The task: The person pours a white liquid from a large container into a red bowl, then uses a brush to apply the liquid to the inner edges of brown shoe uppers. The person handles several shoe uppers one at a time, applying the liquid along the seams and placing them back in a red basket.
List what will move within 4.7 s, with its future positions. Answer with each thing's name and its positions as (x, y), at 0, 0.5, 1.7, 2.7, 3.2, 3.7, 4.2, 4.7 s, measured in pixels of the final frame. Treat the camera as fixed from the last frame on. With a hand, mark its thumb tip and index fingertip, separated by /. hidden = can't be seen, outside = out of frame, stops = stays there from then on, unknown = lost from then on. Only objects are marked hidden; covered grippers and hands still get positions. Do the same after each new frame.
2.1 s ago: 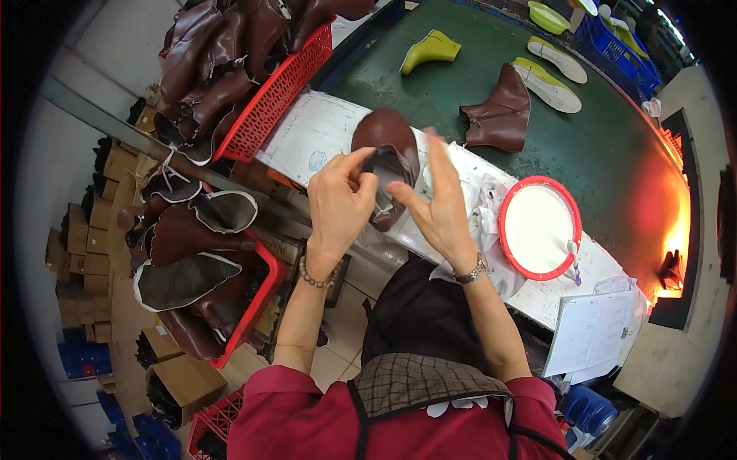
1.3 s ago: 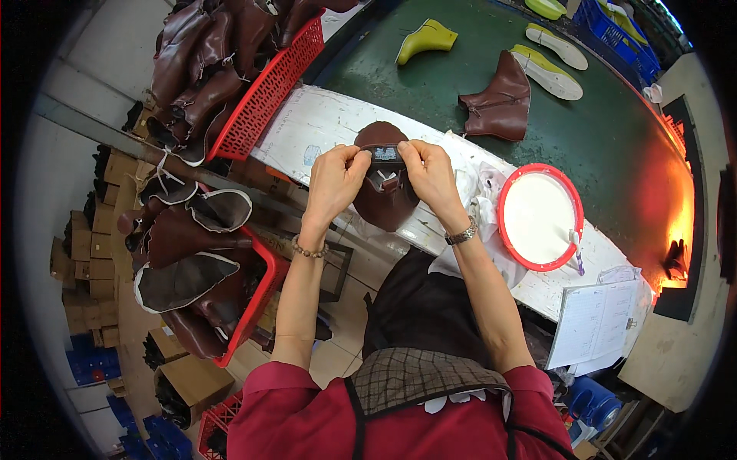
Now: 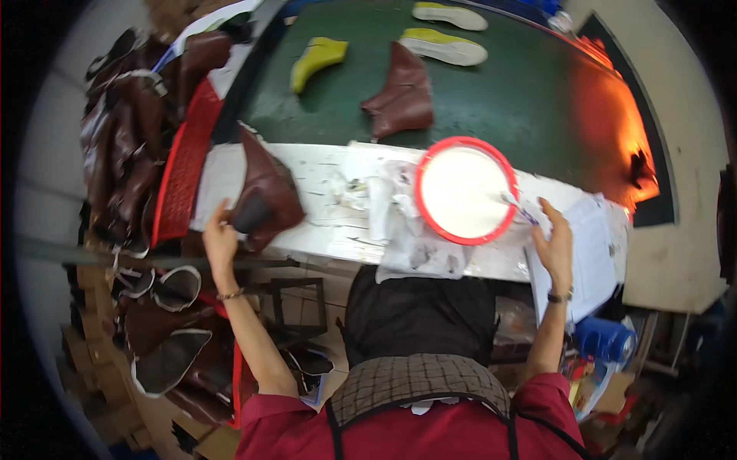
brown leather boot upper: (267, 195) (259, 190) (384, 258) (316, 173) (388, 173) (418, 138) (433, 104) (341, 134)
white and purple toothbrush: (521, 209) (514, 209) (501, 197) (511, 210) (503, 201) (508, 191) (489, 225) (513, 209)
left hand: (226, 230)/(227, 199) (195, 196)/(190, 175) (350, 228)/(371, 210) (315, 219)/(286, 166) (351, 222)/(331, 193) (401, 204)/(348, 179) (419, 162)/(377, 146) (307, 187)/(307, 178)
right hand: (537, 221)/(539, 200) (533, 224)/(535, 213) (515, 210)/(518, 195) (521, 220)/(524, 216) (515, 216)/(516, 204) (516, 204)/(524, 188) (503, 236)/(510, 222) (526, 216)/(529, 215)

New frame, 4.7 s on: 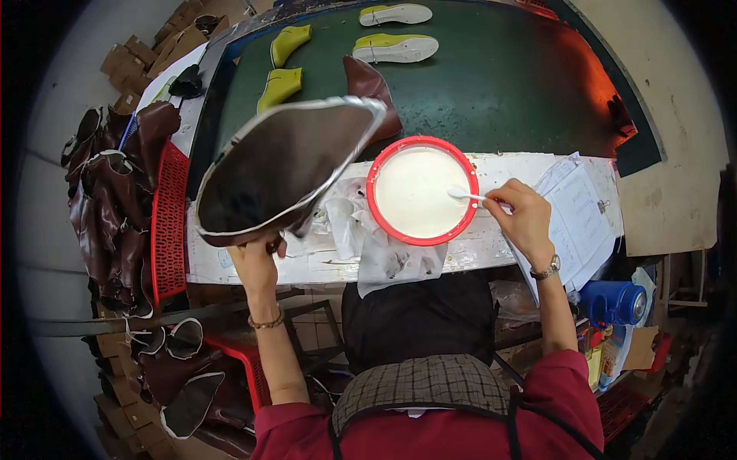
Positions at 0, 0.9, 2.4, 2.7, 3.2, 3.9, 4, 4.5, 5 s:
brown leather boot upper: (282, 172) (380, 251) (307, 58) (327, 59) stops
brown leather boot upper: hidden hidden hidden hidden (82, 224) (54, 191) (59, 193) (251, 233) (250, 235)
white and purple toothbrush: (476, 197) (431, 179) (508, 166) (513, 171) (500, 163) stops
left hand: (269, 226)/(266, 218) (319, 256)/(320, 231) (314, 75)/(316, 75) (287, 80)/(275, 76) (93, 215)/(88, 216) (55, 228)/(47, 220) (65, 227)/(52, 214) (227, 250)/(230, 238) (253, 206)/(256, 206)
right hand: (492, 200)/(496, 198) (455, 179)/(454, 169) (505, 179)/(498, 179) (514, 184)/(508, 185) (502, 182)/(498, 183) (500, 182)/(497, 182) stops

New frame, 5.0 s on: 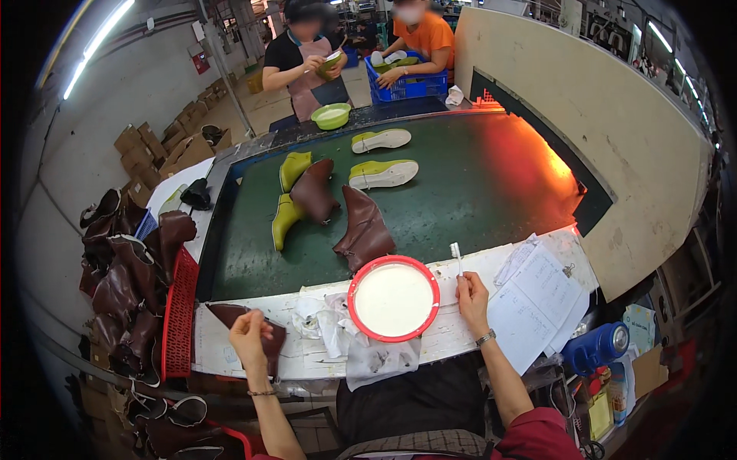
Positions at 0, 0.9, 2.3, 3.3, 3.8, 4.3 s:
brown leather boot upper: (256, 333) (256, 333) (256, 333) (254, 336) (306, 351) (320, 347)
white and purple toothbrush: (458, 261) (445, 267) (494, 257) (437, 303) (437, 296) (384, 304)
left hand: (255, 313)/(257, 313) (309, 267)/(327, 290) (305, 323)/(294, 320) (261, 311)/(212, 310) (296, 342)/(295, 332) (308, 338)/(305, 331)
right hand: (460, 279)/(458, 280) (450, 284)/(450, 283) (471, 273)/(481, 278) (450, 310)/(453, 304) (449, 303)/(447, 295) (397, 308)/(392, 297)

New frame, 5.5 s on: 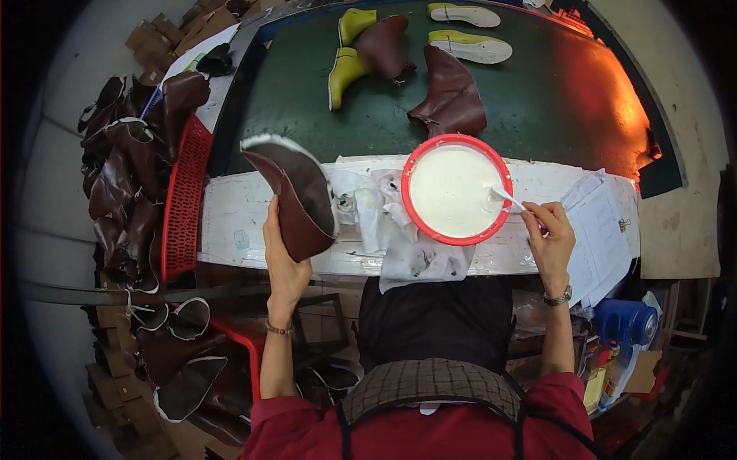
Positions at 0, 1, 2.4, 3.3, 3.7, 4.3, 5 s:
brown leather boot upper: (296, 198) (412, 136) (376, 255) (413, 253) (432, 257) (382, 202) (361, 97)
white and purple toothbrush: (515, 202) (492, 201) (483, 208) (477, 191) (474, 193) (488, 127) (542, 148)
left hand: (303, 244)/(278, 196) (410, 217)/(371, 164) (316, 255)/(323, 232) (359, 261)/(357, 214) (373, 294)/(402, 259) (352, 258)/(362, 217) (342, 136)/(326, 127)
right hand: (523, 214)/(525, 205) (505, 213)/(512, 196) (518, 211)/(518, 198) (502, 196)/(503, 182) (501, 199)/(500, 183) (500, 141)/(497, 130) (538, 161)/(533, 162)

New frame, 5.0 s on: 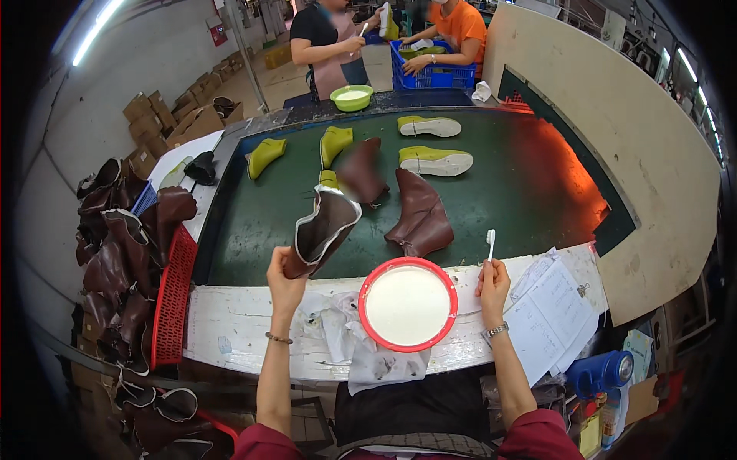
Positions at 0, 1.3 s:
brown leather boot upper: (322, 233) (271, 253)
white and purple toothbrush: (491, 250) (498, 228)
left hand: (311, 264)/(296, 256) (233, 266)/(228, 264)
right hand: (488, 263)/(483, 265) (485, 239)/(486, 238)

